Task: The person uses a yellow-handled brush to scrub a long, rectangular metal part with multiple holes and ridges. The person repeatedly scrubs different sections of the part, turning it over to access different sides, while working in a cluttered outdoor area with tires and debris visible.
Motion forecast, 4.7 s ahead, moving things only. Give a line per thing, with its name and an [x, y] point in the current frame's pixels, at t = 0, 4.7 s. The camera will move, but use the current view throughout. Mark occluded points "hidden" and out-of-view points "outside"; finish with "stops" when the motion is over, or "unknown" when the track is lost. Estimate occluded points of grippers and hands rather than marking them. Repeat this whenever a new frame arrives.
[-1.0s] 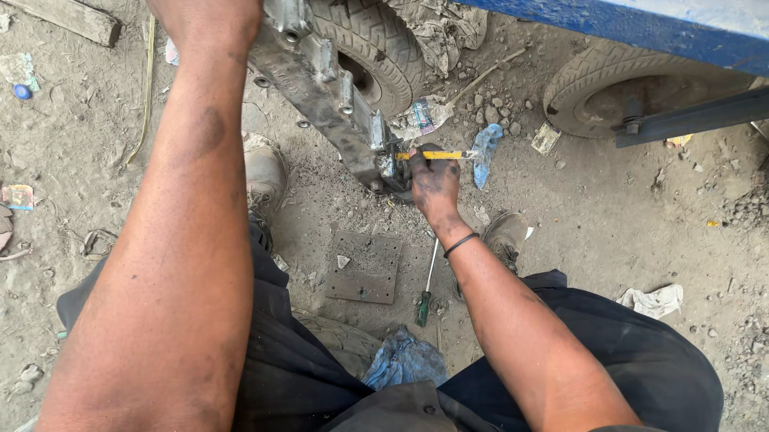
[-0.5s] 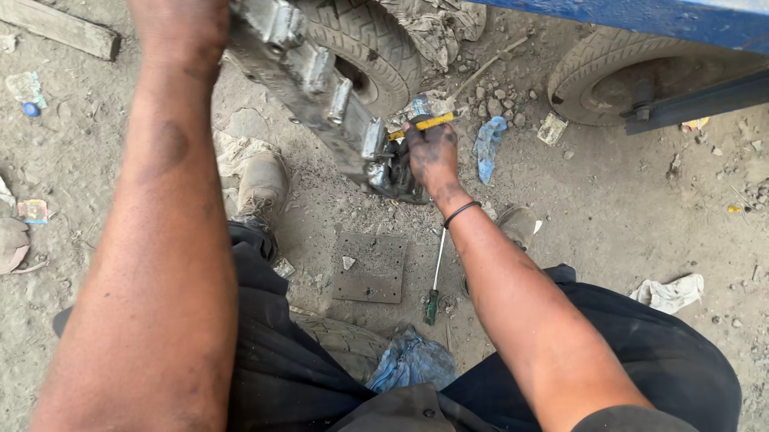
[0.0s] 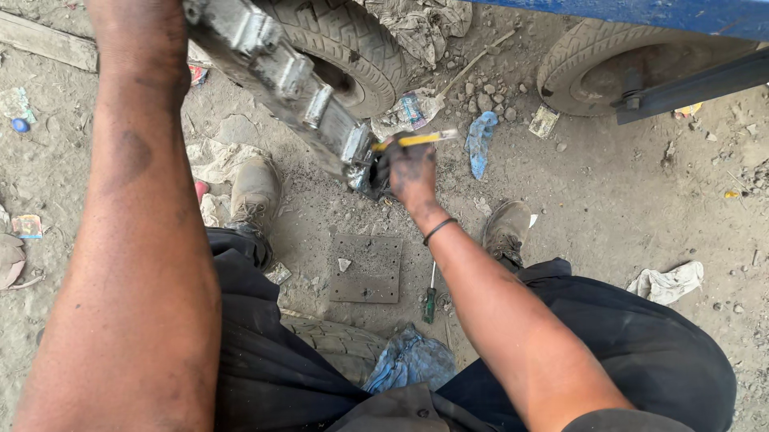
long ridged metal part: [288, 90] [284, 68]
yellow-handled brush: [416, 139] [409, 122]

